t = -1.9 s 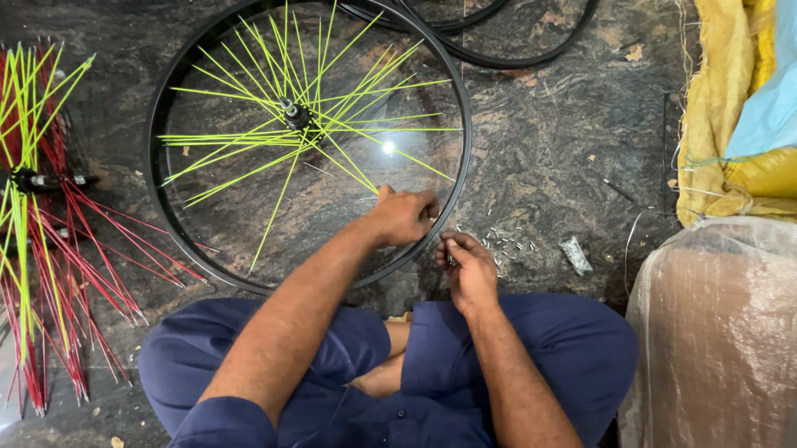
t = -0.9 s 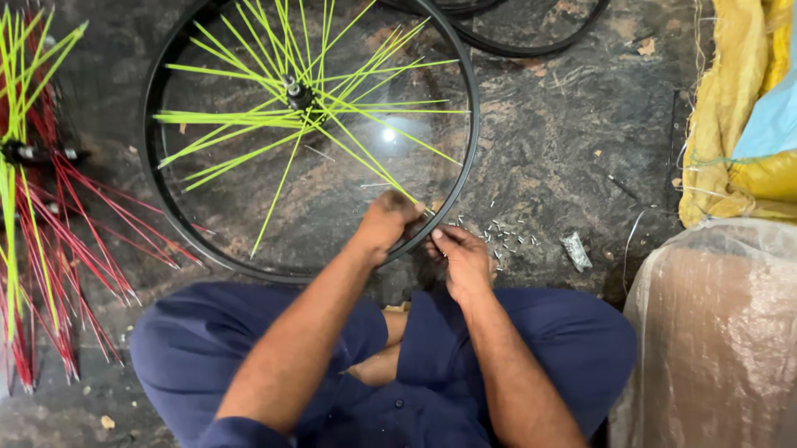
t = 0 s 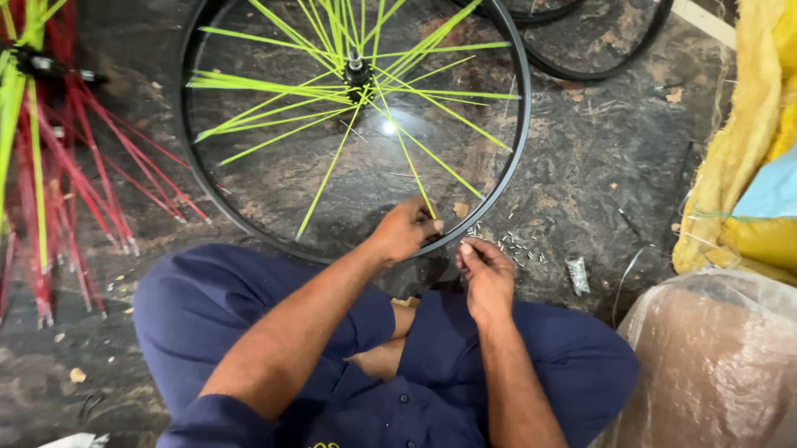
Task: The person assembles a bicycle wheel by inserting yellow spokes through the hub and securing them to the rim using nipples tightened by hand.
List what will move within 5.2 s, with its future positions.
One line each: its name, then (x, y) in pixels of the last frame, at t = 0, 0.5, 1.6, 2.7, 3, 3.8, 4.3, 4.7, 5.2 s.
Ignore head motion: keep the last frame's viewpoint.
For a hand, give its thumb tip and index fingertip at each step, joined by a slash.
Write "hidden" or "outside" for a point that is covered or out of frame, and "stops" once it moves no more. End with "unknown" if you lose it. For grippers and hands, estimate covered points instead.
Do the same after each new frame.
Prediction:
black bicycle wheel with yellow spokes: (354, 92) (336, 97) (347, 96) (352, 97) (358, 102) (354, 96) (350, 92) (357, 88) (352, 107)
left hand: (439, 224)/(437, 216) (450, 223)/(444, 211) (455, 226)/(435, 212) (463, 236)/(472, 211) (463, 235)/(476, 204) (461, 229)/(473, 206) (464, 231)/(473, 204) (423, 132)/(417, 124) (328, 86)/(325, 79)
right hand: (464, 248)/(465, 239) (462, 248)/(465, 238) (463, 250)/(467, 238) (461, 243)/(460, 235) (463, 242)/(461, 233) (463, 236)/(462, 228) (467, 235)/(465, 228) (460, 241)/(459, 242) (458, 232)/(455, 232)

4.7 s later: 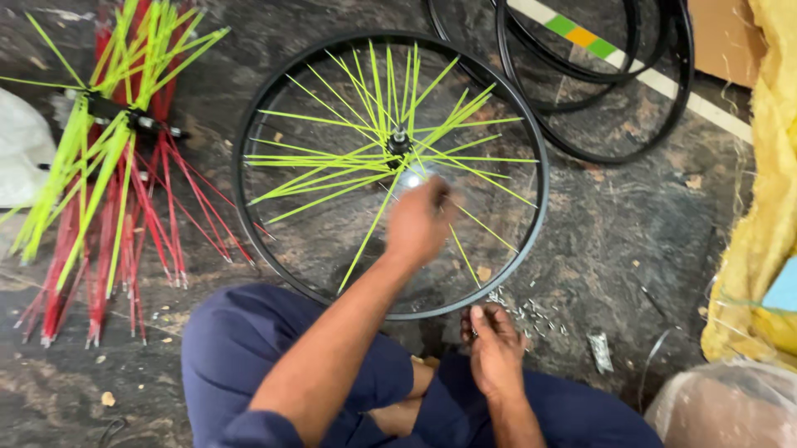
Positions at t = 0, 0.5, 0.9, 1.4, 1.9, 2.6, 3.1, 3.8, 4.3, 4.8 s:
black bicycle wheel with yellow spokes: (392, 167) (386, 182) (387, 177) (381, 172) (381, 169) (384, 180) (389, 193) (374, 183) (361, 185) (356, 188)
left hand: (450, 209)/(445, 201) (367, 164)/(365, 157) (366, 155)/(366, 151) (376, 150)/(372, 144) (378, 147)/(371, 139) (368, 221)/(352, 214) (394, 285)/(395, 280) (437, 305)/(435, 305) (460, 296)/(456, 293) (461, 294)/(457, 288)
right hand: (479, 310)/(478, 311) (476, 301)/(473, 300) (477, 296)/(474, 299) (471, 298)/(467, 301) (466, 302)/(462, 301) (474, 304)/(472, 302) (478, 307)/(477, 304) (482, 312)/(481, 309) (485, 330)/(487, 319) (480, 323)/(483, 311)

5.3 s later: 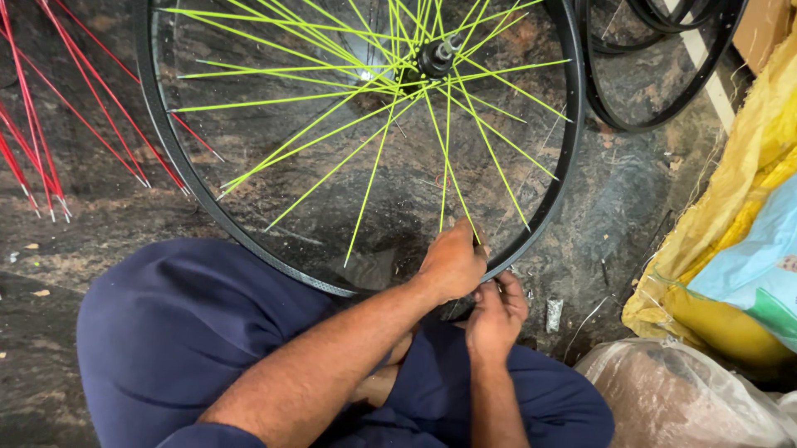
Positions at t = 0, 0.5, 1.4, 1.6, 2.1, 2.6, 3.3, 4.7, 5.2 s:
left hand: (482, 250)/(476, 241) (483, 248)/(478, 241) (485, 253)/(479, 245) (485, 254)/(479, 245) (484, 253)/(480, 244) (489, 262)/(478, 248) (480, 267)/(491, 252) (484, 264)/(478, 253) (487, 263)/(482, 256)

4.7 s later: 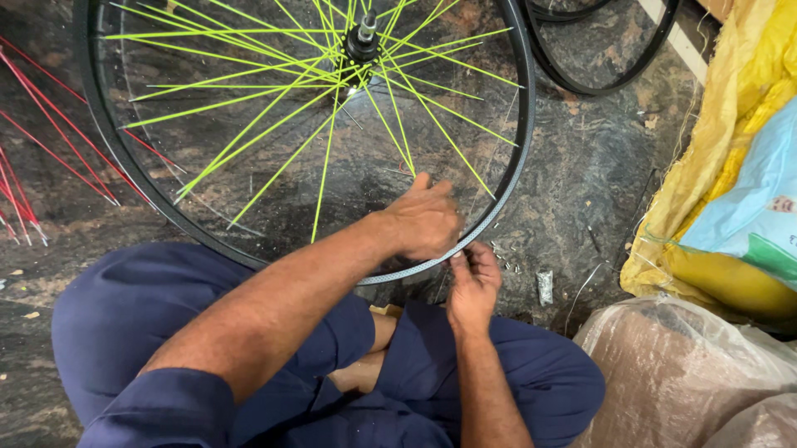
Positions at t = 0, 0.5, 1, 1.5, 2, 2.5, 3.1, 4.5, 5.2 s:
left hand: (451, 242)/(446, 233) (454, 240)/(450, 235) (454, 238)/(448, 232) (454, 234)/(453, 229) (456, 239)/(454, 230) (462, 236)/(456, 229) (457, 234)/(454, 228) (435, 221)/(428, 208) (430, 221)/(420, 210)
right hand: (455, 252)/(461, 243) (459, 263)/(463, 251) (452, 266)/(455, 255) (449, 267)/(452, 255) (454, 255)/(450, 255) (456, 259)/(453, 251) (450, 258)/(448, 249) (446, 247)/(450, 239) (440, 247)/(444, 239)

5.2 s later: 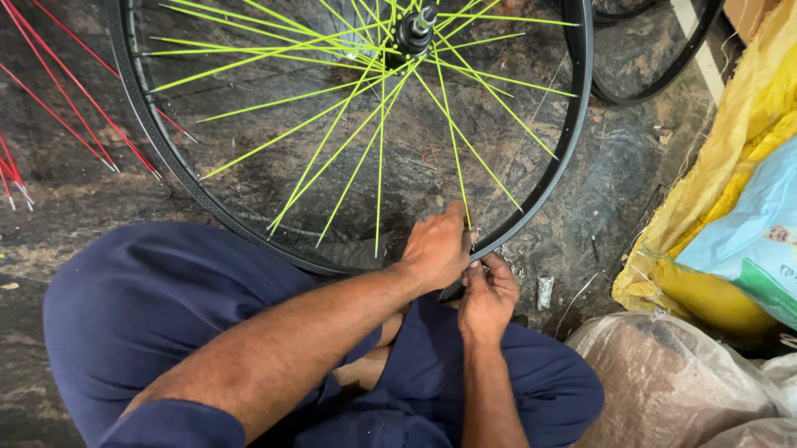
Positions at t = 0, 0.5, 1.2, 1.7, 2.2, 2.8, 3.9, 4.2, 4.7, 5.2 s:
black bicycle wheel with yellow spokes: (359, 60) (365, 59) (387, 69) (394, 71) (397, 73) (392, 71) (390, 69) (388, 68) (408, 64) (424, 49)
left hand: (469, 236)/(459, 222) (475, 238)/(466, 224) (471, 254)/(494, 219) (475, 259)/(500, 225) (480, 263)/(496, 235) (481, 258)/(498, 235) (482, 247)/(499, 233) (481, 249)/(497, 231) (406, 105)/(375, 64) (397, 117)/(394, 77)
right hand: (472, 260)/(476, 251) (474, 260)/(481, 255) (470, 257)/(475, 247) (469, 258)/(477, 247) (469, 262)/(480, 250) (470, 262)/(481, 250) (493, 259)/(499, 250) (483, 254)/(493, 244) (482, 239)/(477, 229) (479, 233)/(476, 223)

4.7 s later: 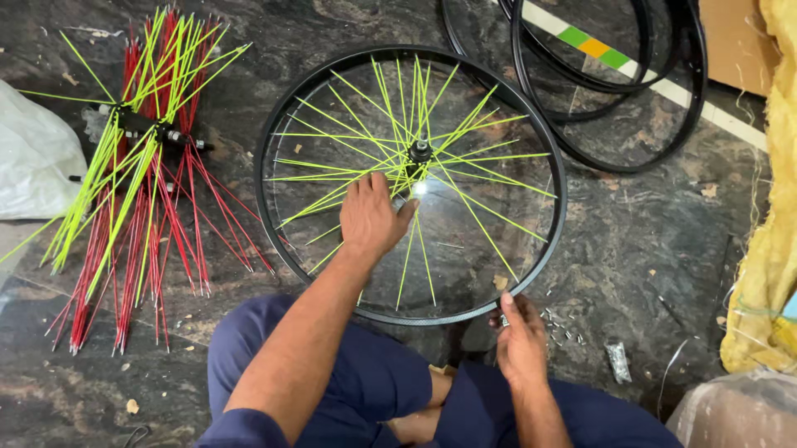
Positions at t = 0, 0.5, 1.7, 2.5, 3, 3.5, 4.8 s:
black bicycle wheel with yellow spokes: (412, 177) (419, 165) (423, 168) (419, 161) (387, 158) (383, 172) (377, 170)
left hand: (413, 203)/(385, 182) (407, 212)/(399, 187) (432, 251)/(417, 238) (431, 288)/(415, 262) (462, 281)/(458, 272) (470, 284)/(457, 276) (464, 290)/(454, 278)
right hand: (509, 300)/(508, 293) (504, 294)/(504, 287) (495, 299)/(496, 293) (482, 299)/(485, 291) (491, 314)/(491, 305) (496, 314)/(497, 306) (484, 307)/(487, 300)

